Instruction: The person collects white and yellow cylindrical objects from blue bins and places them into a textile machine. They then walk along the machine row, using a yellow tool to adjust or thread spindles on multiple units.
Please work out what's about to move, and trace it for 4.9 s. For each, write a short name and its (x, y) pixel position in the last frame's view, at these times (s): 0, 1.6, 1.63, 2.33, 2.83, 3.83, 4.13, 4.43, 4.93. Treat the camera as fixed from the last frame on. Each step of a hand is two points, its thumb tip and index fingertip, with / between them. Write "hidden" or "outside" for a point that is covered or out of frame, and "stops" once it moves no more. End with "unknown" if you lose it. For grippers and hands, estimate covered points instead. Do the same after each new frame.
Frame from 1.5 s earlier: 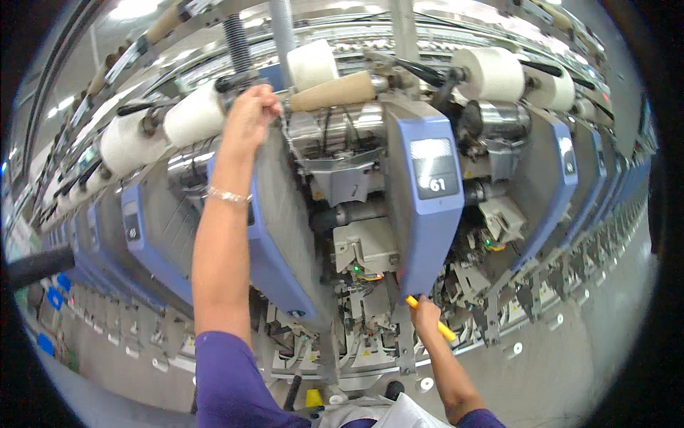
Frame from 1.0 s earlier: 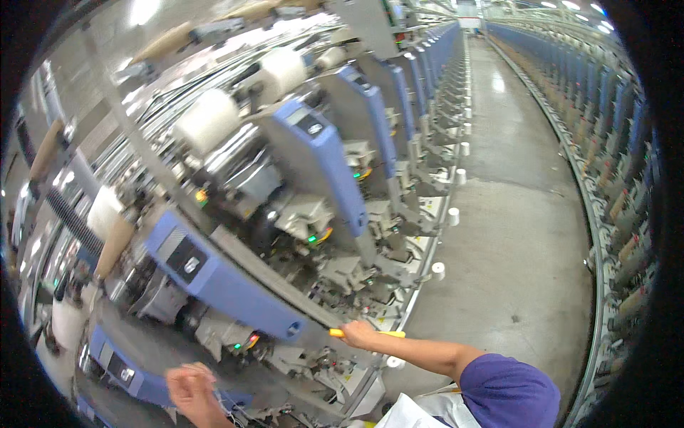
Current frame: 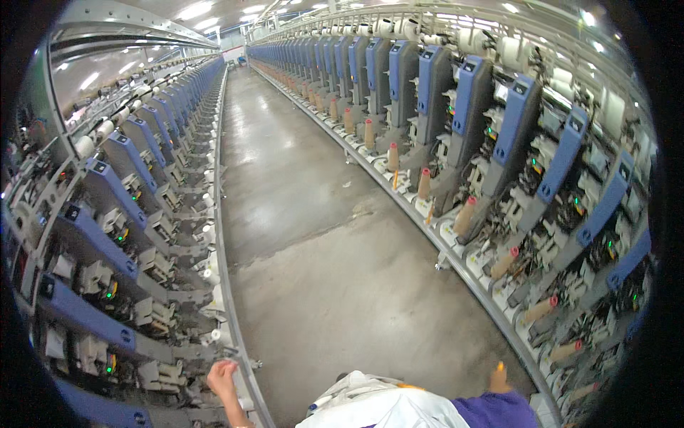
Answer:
empty yellow bobbin tube: (500, 369) (300, 137) (291, 135) (180, 142) (181, 145) stops
left hand: (233, 365)/(230, 363) (253, 197)/(260, 208) (254, 193)/(264, 202) (166, 133)/(164, 135) (126, 116)/(122, 111) stops
right hand: (489, 363)/(491, 364) (294, 138)/(295, 138) (285, 134)/(287, 135) (179, 142)/(179, 143) (175, 149)/(177, 148) stops

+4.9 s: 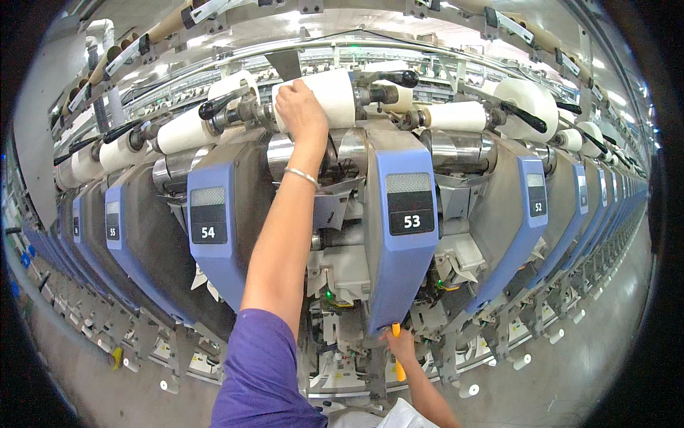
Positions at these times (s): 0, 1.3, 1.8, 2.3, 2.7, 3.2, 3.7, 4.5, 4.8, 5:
empty yellow bobbin tube: (398, 352) (424, 426) hidden hidden hidden hidden hidden hidden hidden hidden
left hand: (306, 94)/(302, 90) (368, 320)/(365, 312) outside unknown
right hand: (389, 333)/(386, 337) (414, 410)/(419, 407) unknown

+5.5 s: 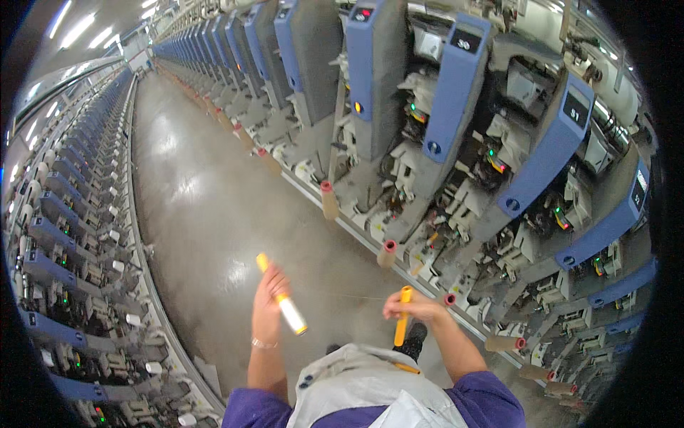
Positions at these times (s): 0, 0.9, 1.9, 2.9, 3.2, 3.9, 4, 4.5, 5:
empty yellow bobbin tube: (403, 316) (378, 213) (325, 188) hidden hidden (334, 186) (333, 188) hidden hidden
yellow bobbin with white yarn: (281, 293) (152, 221) hidden hidden hidden hidden hidden hidden hidden
left hand: (270, 263)/(270, 276) (147, 215)/(147, 221) (314, 82)/(319, 83) outside outside (364, 3)/outside outside (375, 2)/outside outside
right hand: (390, 306)/(387, 313) (362, 202)/(369, 208) (310, 194)/(312, 195) (329, 181)/(333, 188) (329, 182)/(334, 190) (330, 171)/(336, 182) (330, 171)/(335, 183) (331, 184)/(335, 197) (328, 194)/(332, 210)

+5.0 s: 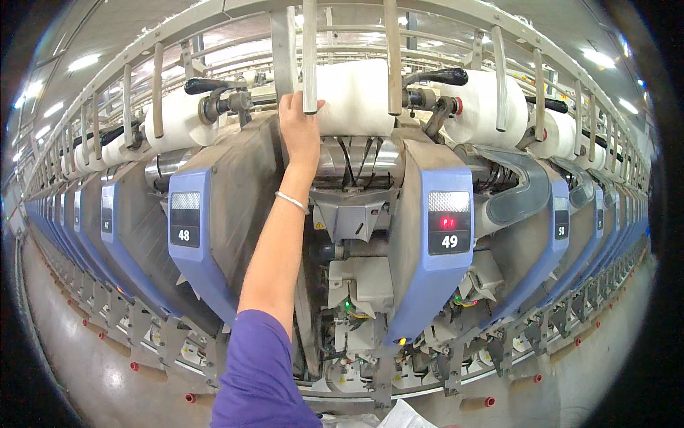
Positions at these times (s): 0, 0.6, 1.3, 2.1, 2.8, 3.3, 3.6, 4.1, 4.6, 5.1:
left hand: (319, 105)/(308, 95) (368, 218)/(358, 219) (368, 122)/(357, 90) (353, 129)/(350, 101) (353, 118)/(354, 89) (355, 95)/(353, 91) (358, 160)/(354, 165) (358, 104)/(355, 96) (378, 151)/(375, 160) (346, 109)/(340, 80)

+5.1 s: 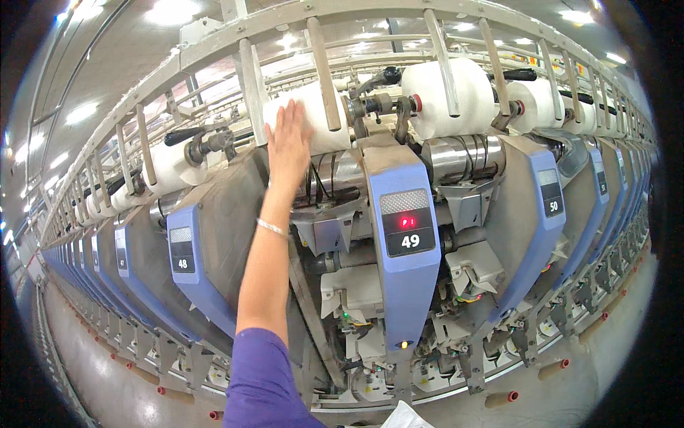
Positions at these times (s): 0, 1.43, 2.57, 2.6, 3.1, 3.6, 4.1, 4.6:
empty yellow bobbin tube: hidden hidden hidden hidden (482, 395) (347, 316) (285, 137) (294, 127)
left hand: (308, 132)/(296, 106) (307, 146)/(299, 114) (295, 189)/(297, 186) (299, 196)/(301, 192) (339, 341)/(344, 330) (332, 368)/(336, 364) (365, 411)/(373, 411) (345, 416)/(354, 415)
right hand: outside outside outside outside (464, 394)/(466, 392) (330, 305)/(329, 301) (279, 147)/(292, 144) (293, 136)/(302, 131)

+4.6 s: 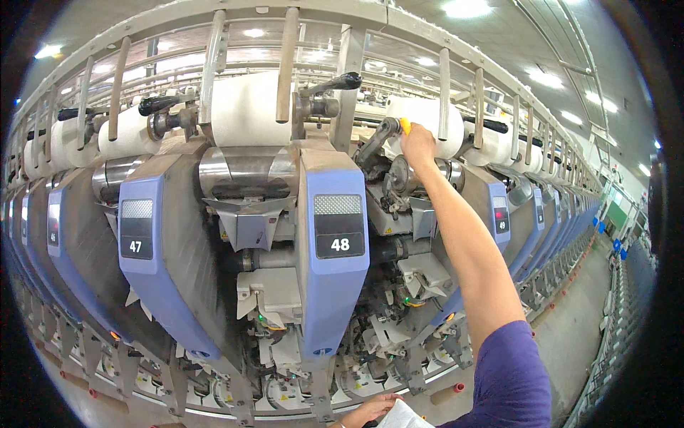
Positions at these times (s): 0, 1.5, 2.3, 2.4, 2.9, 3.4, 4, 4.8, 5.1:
empty yellow bobbin tube: (405, 126) (459, 336) (446, 324) (447, 323) (461, 342) (474, 362) (488, 386) outside outside
strand of white waste yarn: hidden (378, 177) (438, 270) (458, 337) hidden hidden hidden hidden hidden
left hand: (399, 399)/(404, 396) (375, 139)/(370, 144) (465, 338)/(461, 339) (457, 363)/(454, 368) (381, 278)/(377, 280) (375, 134)/(371, 140) (444, 253)/(434, 253) unknown
right hand: (403, 134)/(410, 133) (440, 331)/(440, 324) (439, 324)/(439, 323) (440, 324)/(439, 323) (443, 339)/(444, 334) (483, 401)/(477, 403) (473, 385)/(475, 386) outside outside

